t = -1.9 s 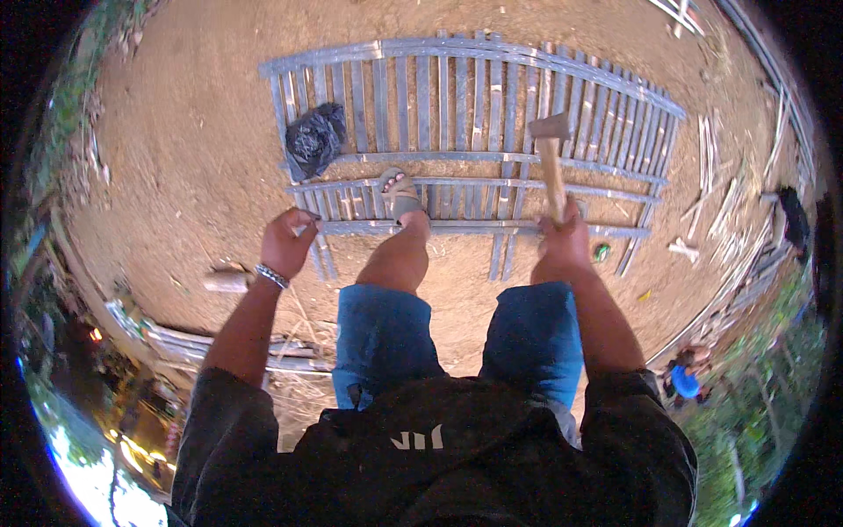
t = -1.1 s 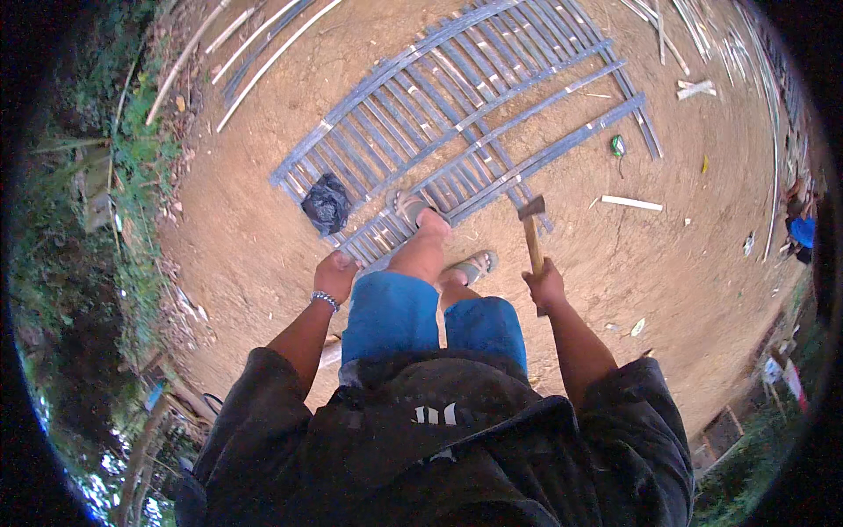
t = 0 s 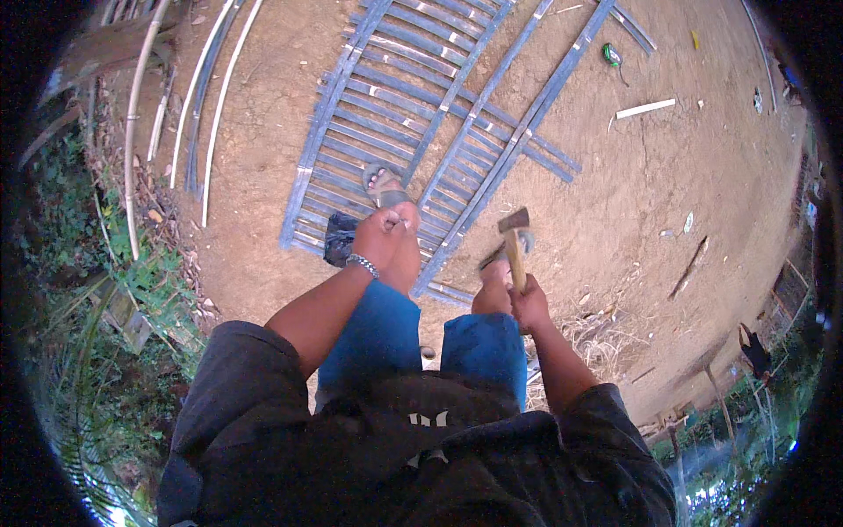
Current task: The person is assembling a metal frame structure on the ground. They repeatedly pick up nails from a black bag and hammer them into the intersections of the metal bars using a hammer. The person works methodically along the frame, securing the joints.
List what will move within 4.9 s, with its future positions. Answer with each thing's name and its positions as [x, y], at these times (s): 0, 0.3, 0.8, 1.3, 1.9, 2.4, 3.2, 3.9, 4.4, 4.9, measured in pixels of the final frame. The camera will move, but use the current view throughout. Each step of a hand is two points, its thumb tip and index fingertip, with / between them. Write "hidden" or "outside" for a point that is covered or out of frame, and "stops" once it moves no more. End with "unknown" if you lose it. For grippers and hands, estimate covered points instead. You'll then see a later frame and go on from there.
hatchet with wooden handle: [514, 250] [499, 221] [514, 176] [502, 179] [502, 178] [503, 176] [473, 180] [463, 173] stops
left hand: [408, 224]/[396, 223] [416, 197]/[409, 195] [436, 170]/[434, 167] [434, 171]/[432, 166] [435, 169]/[433, 164] [435, 165]/[432, 162] stops
right hand: [512, 289]/[520, 281] [494, 254]/[502, 253] [496, 198]/[503, 195] [483, 198]/[491, 194] [485, 196]/[490, 191] [489, 200]/[495, 194] [475, 210]/[480, 199] [476, 197]/[475, 181] stops

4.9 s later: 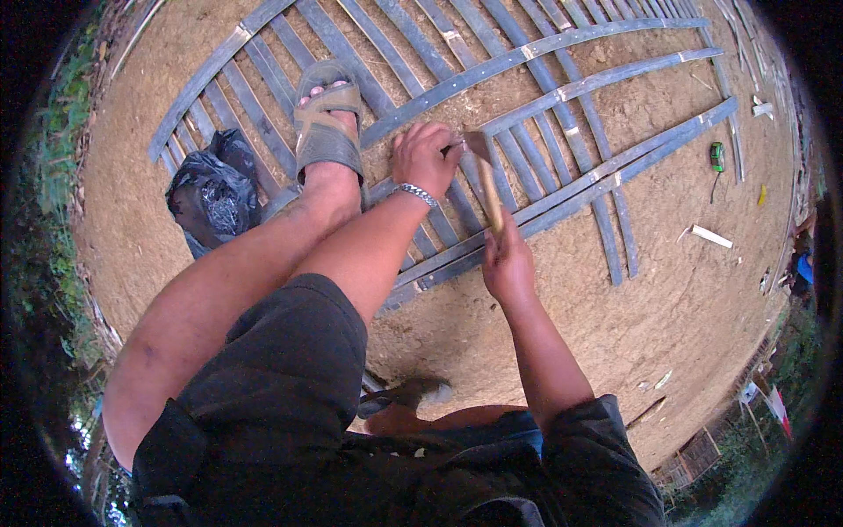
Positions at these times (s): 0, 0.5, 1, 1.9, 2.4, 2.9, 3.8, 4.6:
hatchet with wooden handle: [487, 183] [511, 188] [486, 187] [540, 182] [490, 185] [559, 181] [552, 170] [547, 165]
black plastic bag: [213, 191] [213, 191] [213, 191] [213, 191] [213, 191] [213, 191] [225, 194] [224, 205]
left hand: [458, 149]/[453, 145] [436, 118]/[435, 99] [429, 109]/[421, 83] [430, 108]/[422, 83] [431, 105]/[422, 82] [418, 82]/[409, 60] [228, 204]/[222, 196] [205, 162]/[200, 158]
right hand: [490, 235]/[504, 206] [495, 247]/[514, 218] [491, 238]/[505, 206] [501, 228]/[514, 202] [496, 239]/[504, 217] [515, 198]/[526, 197] [513, 195]/[521, 193] [508, 194]/[519, 189]

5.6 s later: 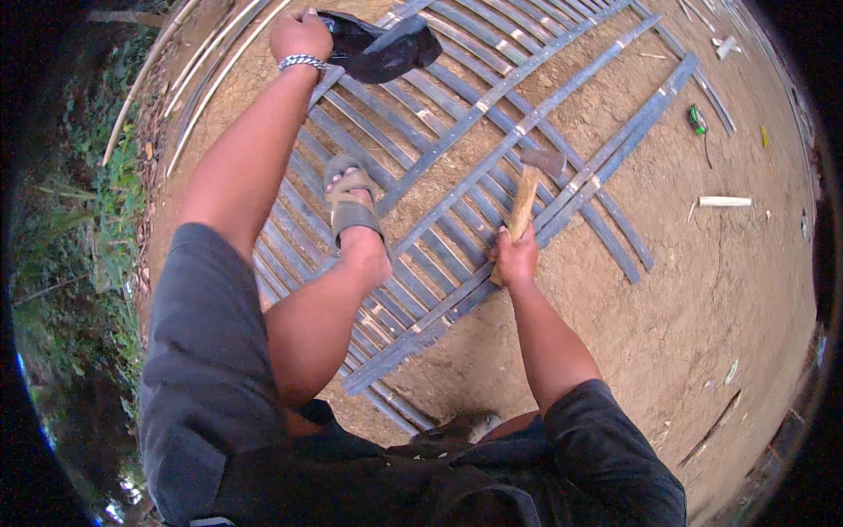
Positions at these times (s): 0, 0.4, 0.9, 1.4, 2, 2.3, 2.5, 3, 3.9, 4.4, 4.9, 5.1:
hatchet with wooden handle: [527, 195] [533, 197] [575, 276] [559, 262] [560, 258] [561, 258] [561, 259] [568, 261] [554, 242] [555, 232] [546, 219] [529, 214]
black plastic bag: [378, 46] [401, 94] stops
small metal nail: hidden hidden hidden hidden hidden hidden hidden [439, 200] [514, 277] [506, 253] [465, 179] [466, 182]
left hand: [311, 12]/[303, 21] [401, 139]/[397, 140] [457, 191]/[454, 183] [454, 187]/[448, 183] [454, 188]/[449, 184] [455, 188]/[450, 184] [454, 186]/[449, 183] [441, 198]/[438, 201] [517, 278]/[517, 283] [504, 250]/[500, 246] [466, 181]/[462, 179] [465, 185]/[460, 183]
right hand: [500, 229]/[513, 222] [508, 230]/[520, 225] [538, 288]/[546, 286] [525, 268]/[534, 262] [528, 264]/[540, 258] [530, 266]/[540, 258] [530, 265]/[540, 259] [535, 269]/[543, 265] [521, 281]/[534, 277] [524, 271]/[539, 263] [513, 262]/[528, 251] [502, 262]/[516, 250]

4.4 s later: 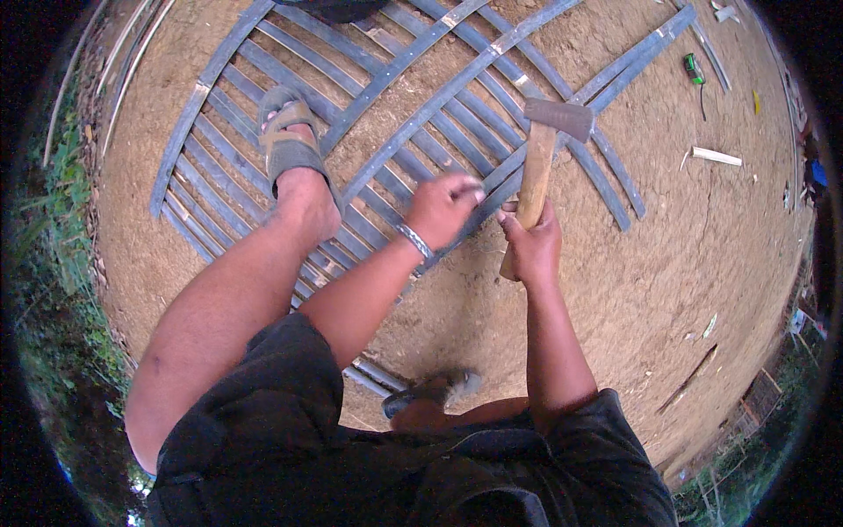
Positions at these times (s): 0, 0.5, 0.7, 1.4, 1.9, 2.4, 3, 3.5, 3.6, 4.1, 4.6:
hatchet with wooden handle: [537, 169] [527, 153] [506, 147] [543, 189] [543, 191] [487, 153] [464, 138] [472, 137] [466, 139] [482, 127] [476, 127]
small metal nail: [479, 192] [426, 107] [427, 111] [423, 109] [428, 112] [431, 112] [431, 110] [431, 111] [432, 112] [434, 113] hidden
left hand: [477, 189]/[471, 184] [427, 109]/[422, 108] [426, 114]/[420, 112] [423, 111]/[419, 107] [426, 113]/[422, 110] [430, 113]/[427, 111] [427, 113]/[424, 109] [427, 116]/[426, 112] [427, 115]/[426, 111] [426, 117]/[426, 109] [407, 107]/[405, 90]
right hand: [502, 214]/[519, 204] [489, 204]/[505, 190] [476, 203]/[492, 189] [500, 206]/[517, 202] [502, 209]/[518, 205] [480, 204]/[496, 184] [476, 187]/[488, 159] [480, 187]/[489, 154] [482, 188]/[488, 156] [487, 180]/[496, 149] [484, 181]/[492, 146]

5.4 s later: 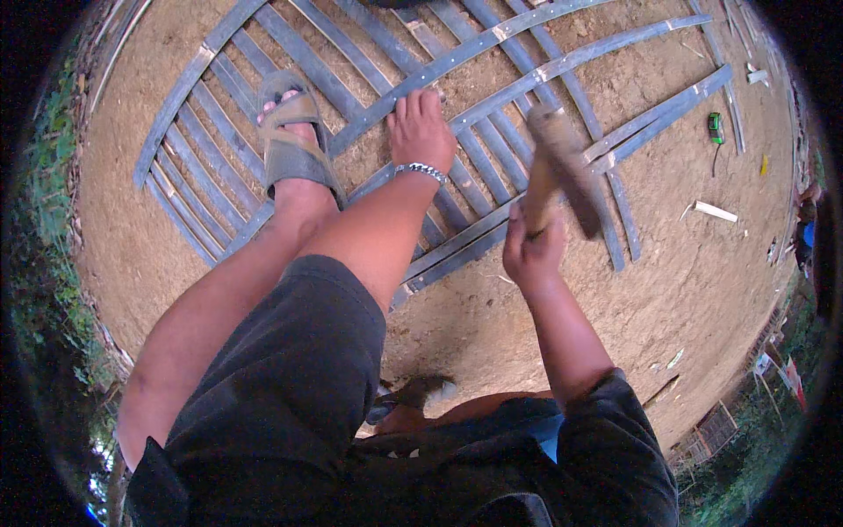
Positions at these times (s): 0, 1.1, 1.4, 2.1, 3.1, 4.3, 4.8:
hatchet with wooden handle: [547, 182] [511, 152] [585, 217] [566, 223] [560, 221] [546, 228] [538, 236]
left hand: [436, 119]/[432, 100] [431, 116]/[428, 99] [435, 114]/[435, 95] [446, 122]/[456, 93] [447, 117]/[456, 91] [464, 156]/[465, 100] [456, 133]/[462, 97]
right hand: [509, 210]/[519, 179] [510, 208]/[522, 193] [542, 216]/[551, 216] [527, 220]/[535, 216] [522, 219]/[528, 218] [507, 229]/[512, 226] [499, 238]/[506, 235]

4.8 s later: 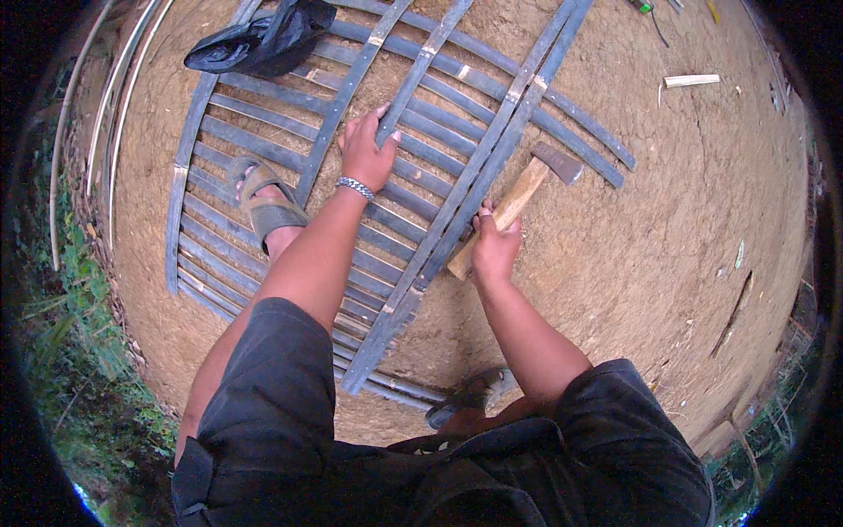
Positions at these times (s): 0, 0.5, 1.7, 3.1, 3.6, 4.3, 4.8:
hatchet with wooden handle: [522, 191] [532, 172] [530, 166] [539, 176] stops
black plastic bag: [263, 41] [263, 41] [263, 41] [263, 41] [282, 37] [277, 41] [262, 46]
left hand: [397, 138]/[385, 107] [393, 136]/[381, 104] [390, 133]/[381, 106] [313, 91]/[294, 79] [266, 45]/[264, 43] [272, 31]/[264, 33] [339, 60]/[328, 60]
right hand: [484, 210]/[493, 205] [497, 187]/[504, 180] [495, 187]/[504, 178] [503, 190]/[512, 184] [507, 190]/[512, 185] stops

